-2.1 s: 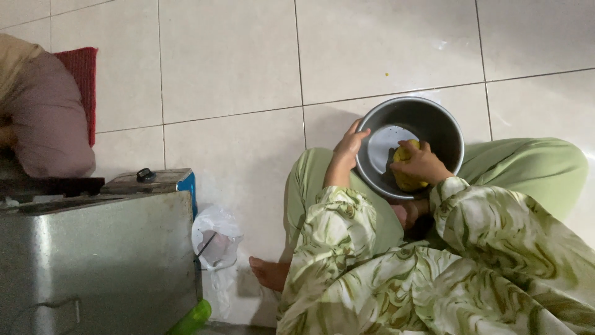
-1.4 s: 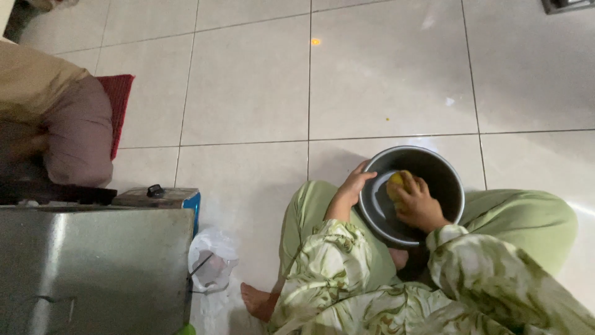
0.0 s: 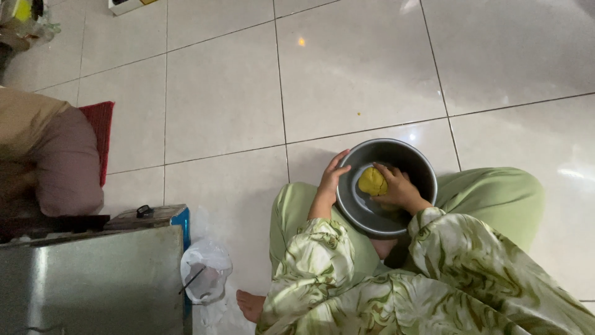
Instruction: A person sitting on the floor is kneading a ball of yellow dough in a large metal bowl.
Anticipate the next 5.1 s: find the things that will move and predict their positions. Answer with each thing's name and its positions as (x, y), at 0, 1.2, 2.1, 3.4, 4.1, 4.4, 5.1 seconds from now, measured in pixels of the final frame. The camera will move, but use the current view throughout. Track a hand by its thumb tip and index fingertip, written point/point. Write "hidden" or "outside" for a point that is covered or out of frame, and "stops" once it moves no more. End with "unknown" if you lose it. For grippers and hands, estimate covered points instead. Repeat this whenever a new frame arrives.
yellow dough ball: (375, 182) (374, 179) (367, 171) (368, 182) (365, 180) (371, 185) (378, 179)
left hand: (348, 165)/(347, 150) (345, 165)/(343, 149) (344, 165)/(344, 150) (342, 169)/(341, 151) (341, 166)/(340, 150) (344, 167)/(343, 150) (336, 165)/(336, 154)
right hand: (372, 200)/(375, 162) (373, 197)/(377, 164) (365, 187)/(364, 159) (367, 195)/(367, 163) (363, 179)/(365, 164) (363, 203)/(368, 167) (372, 188)/(382, 154)

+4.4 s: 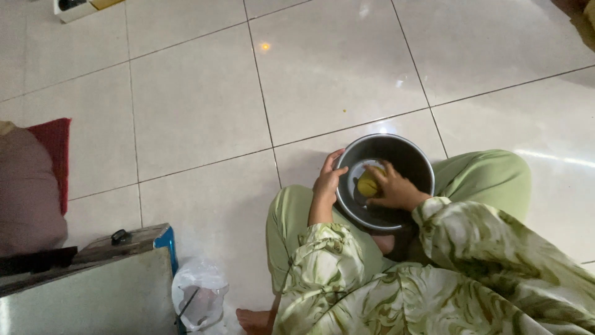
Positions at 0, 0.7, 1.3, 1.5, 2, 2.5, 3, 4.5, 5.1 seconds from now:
left hand: (345, 167)/(342, 149) (337, 166)/(335, 154) (346, 161)/(349, 144) (336, 159)/(336, 142) (339, 161)/(338, 142) (376, 197)/(376, 166) (375, 195)/(376, 159) (363, 201)/(364, 175) (374, 211)/(367, 180)
right hand: (366, 202)/(367, 165) (376, 185)/(383, 150) (371, 196)/(373, 165) (382, 199)/(384, 163) (368, 182)/(369, 159) (388, 191)/(384, 158) (381, 191)/(380, 158) (379, 202)/(373, 173) (381, 212)/(373, 177)

